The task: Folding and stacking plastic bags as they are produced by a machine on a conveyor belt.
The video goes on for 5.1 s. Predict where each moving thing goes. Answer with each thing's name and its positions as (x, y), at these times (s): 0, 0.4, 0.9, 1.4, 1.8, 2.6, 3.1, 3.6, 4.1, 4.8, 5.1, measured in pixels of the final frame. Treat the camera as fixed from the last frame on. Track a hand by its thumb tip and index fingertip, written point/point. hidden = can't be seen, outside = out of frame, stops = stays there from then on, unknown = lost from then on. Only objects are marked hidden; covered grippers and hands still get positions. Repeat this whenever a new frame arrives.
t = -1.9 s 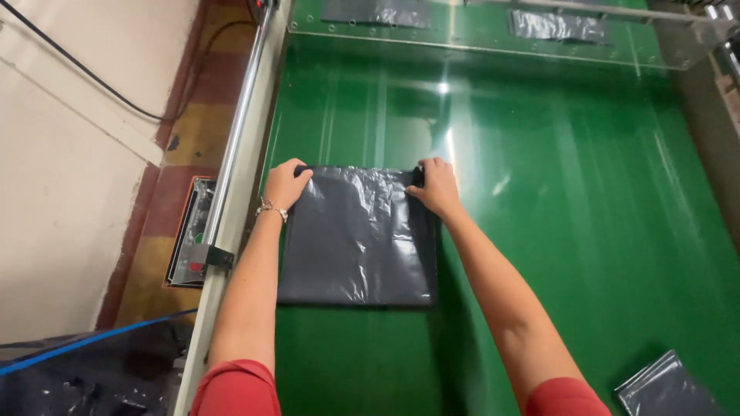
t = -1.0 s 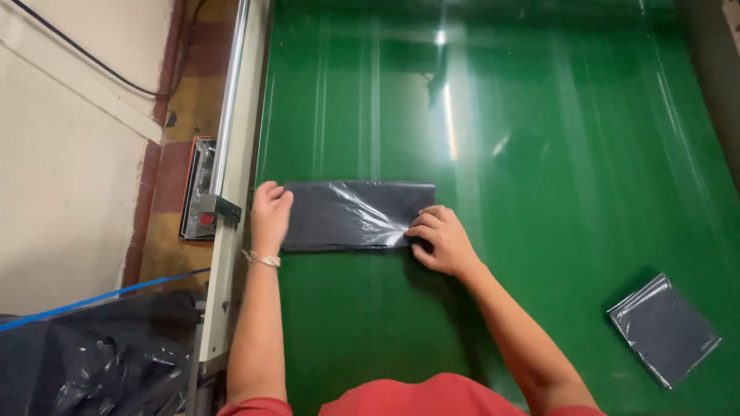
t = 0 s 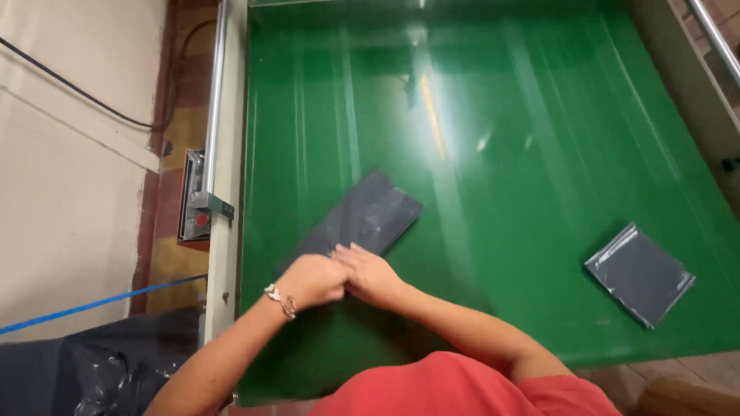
black plastic bag: (353, 229) (385, 262) (398, 261) (583, 302) (692, 286) (675, 283) outside outside outside hidden hidden
left hand: (342, 280)/(341, 268) (345, 238)/(358, 261) (374, 241)/(360, 237) (535, 261)/(526, 242) (627, 243)/(612, 243) (619, 248)/(603, 233) outside (724, 333)/(726, 315) (690, 332)/(687, 324) (476, 359)/(475, 344) (392, 360)/(391, 347)
right hand: (344, 287)/(333, 264) (402, 281)/(392, 279) (410, 263)/(409, 260) (580, 297)/(598, 278) (688, 279)/(699, 276) (680, 287)/(712, 268) outside outside outside (560, 307)/(562, 292) (495, 306)/(503, 283)

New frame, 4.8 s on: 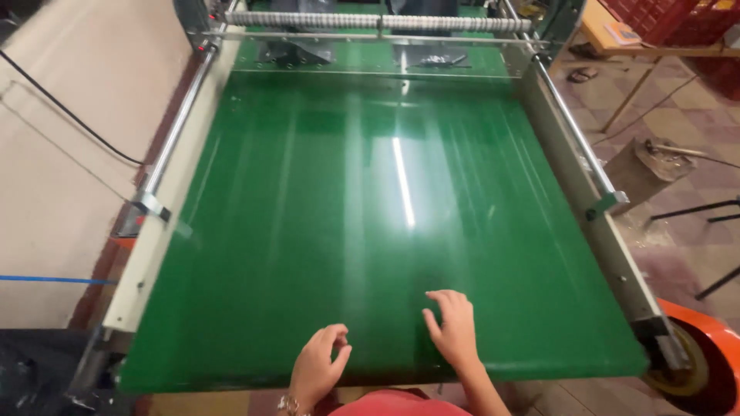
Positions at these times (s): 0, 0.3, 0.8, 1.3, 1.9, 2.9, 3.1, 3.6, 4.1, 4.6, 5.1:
black plastic bag: (428, 53) (428, 53) (428, 53) (428, 53) (428, 53) (428, 53) (428, 53) (428, 53) (472, 245) (474, 246) (454, 234)
left hand: (346, 348)/(347, 334) (276, 350)/(277, 338) (268, 303)/(268, 305) (267, 303)/(267, 304) (277, 312)/(277, 310) (418, 382)/(428, 350) (430, 387)/(444, 345) (437, 384)/(453, 345) (447, 356)/(448, 337) (459, 346)/(455, 340) (408, 188)/(405, 190)
right hand: (429, 311)/(431, 297) (380, 311)/(388, 291) (357, 303)/(370, 285) (355, 302)/(368, 286) (371, 311)/(378, 296) (477, 340)/(495, 315) (467, 359)/(492, 322) (502, 392)/(514, 338) (537, 364)/(543, 317) (569, 352)/(560, 338) (498, 196)/(498, 193)

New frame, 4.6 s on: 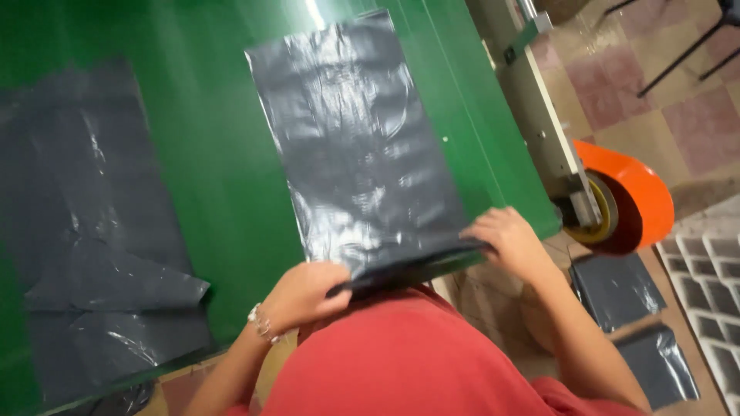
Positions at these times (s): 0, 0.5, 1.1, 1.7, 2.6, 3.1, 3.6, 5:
black plastic bag: (356, 156) (342, 143) (349, 139) (336, 158) (334, 172) (350, 183) (377, 174) (375, 181)
black plastic bag: (98, 231) (98, 231) (98, 231) (98, 231) (98, 231) (98, 231) (98, 231) (46, 265)
left hand: (349, 291)/(346, 282) (256, 90)/(256, 93) (276, 99)/(251, 75) (233, 138)/(276, 135) (328, 211)/(295, 165) (349, 228)/(348, 233) (360, 163)/(343, 169) (42, 398)/(43, 408)
right hand: (479, 247)/(468, 236) (385, 65)/(385, 60) (369, 69)/(381, 43) (406, 151)/(397, 145) (366, 162)/(379, 117) (351, 245)/(341, 237) (400, 188)/(397, 188) (164, 325)/(187, 313)

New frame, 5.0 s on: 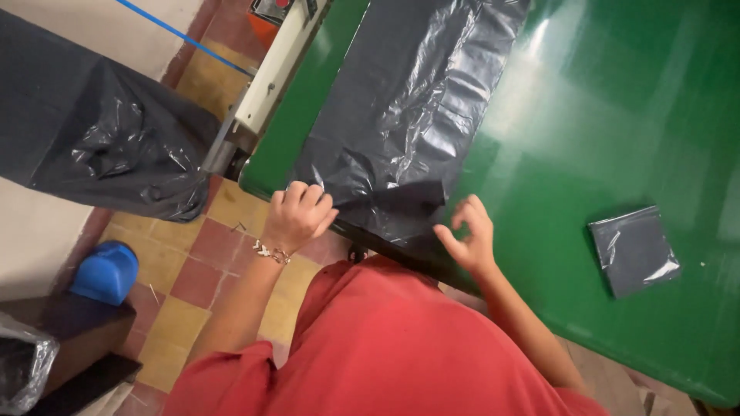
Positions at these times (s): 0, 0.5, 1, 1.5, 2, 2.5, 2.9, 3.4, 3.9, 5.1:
black plastic bag: (410, 110) (410, 104) (415, 81) (409, 112) (422, 90) (432, 97) (431, 88) (429, 85) (416, 118) (427, 134)
left hand: (337, 199)/(322, 204) (385, 208)/(385, 160) (337, 195)/(341, 169) (308, 202)/(318, 197) (383, 11)/(384, 14) (391, 14)/outside (453, 106)/(454, 89) (398, 26)/(424, 52) (352, 73)/(360, 74) (382, 176)/(373, 166)
right hand: (438, 221)/(456, 227) (400, 259)/(406, 207) (417, 199)/(422, 180) (434, 219)/(428, 219) (497, 91)/(498, 93) (494, 72)/(502, 77) (489, 61)/(517, 27) (496, 45)/(503, 32) (480, 150)/(477, 141) (391, 181)/(393, 146)

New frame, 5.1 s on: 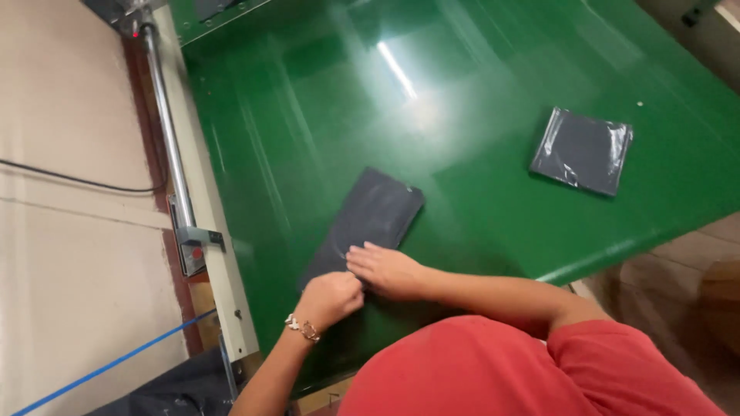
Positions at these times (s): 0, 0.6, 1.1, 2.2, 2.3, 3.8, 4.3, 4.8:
black plastic bag: (364, 229) (380, 228) (461, 213) (640, 150) (692, 155) outside outside outside
left hand: (363, 290)/(350, 290) (357, 229)/(343, 242) (442, 214)/(433, 208) (637, 134)/(638, 121) (695, 138)/(703, 125) outside (674, 232)/(671, 223) (490, 290)/(485, 281)
right hand: (373, 285)/(348, 265) (397, 233)/(393, 233) (480, 226)/(496, 197) (680, 140)/(716, 90) (735, 140)/outside outside outside (576, 218)/(573, 211)

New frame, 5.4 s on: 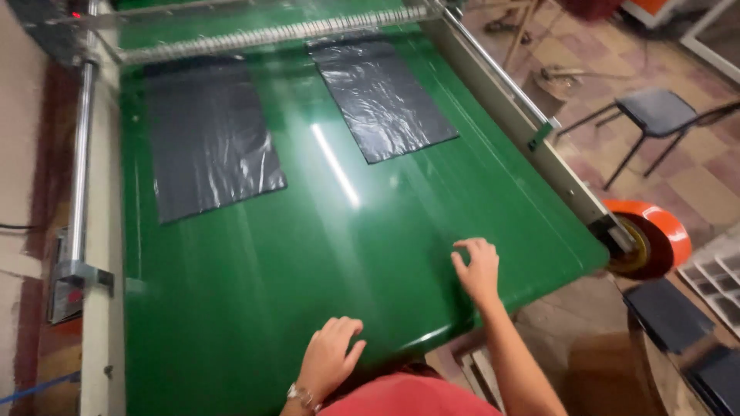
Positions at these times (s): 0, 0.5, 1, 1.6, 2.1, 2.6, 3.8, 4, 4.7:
black plastic bag: (382, 98) (382, 98) (453, 212) (459, 205) (428, 217) (426, 215) (445, 230) (445, 232) (465, 240)
left hand: (363, 345)/(360, 335) (441, 342)/(445, 320) (461, 321)/(468, 311) (449, 266)/(450, 256) (375, 182)/(366, 187) (421, 186)/(413, 187) (457, 234)/(438, 208) (436, 263)/(411, 225) (440, 217)/(434, 235)
right hand: (454, 255)/(456, 247) (512, 244)/(539, 235) (534, 254)/(543, 251) (578, 199)/(542, 215) (456, 159)/(459, 161) (446, 161)/(448, 154) (437, 230)/(439, 199) (467, 217)/(477, 188) (488, 252)/(476, 255)

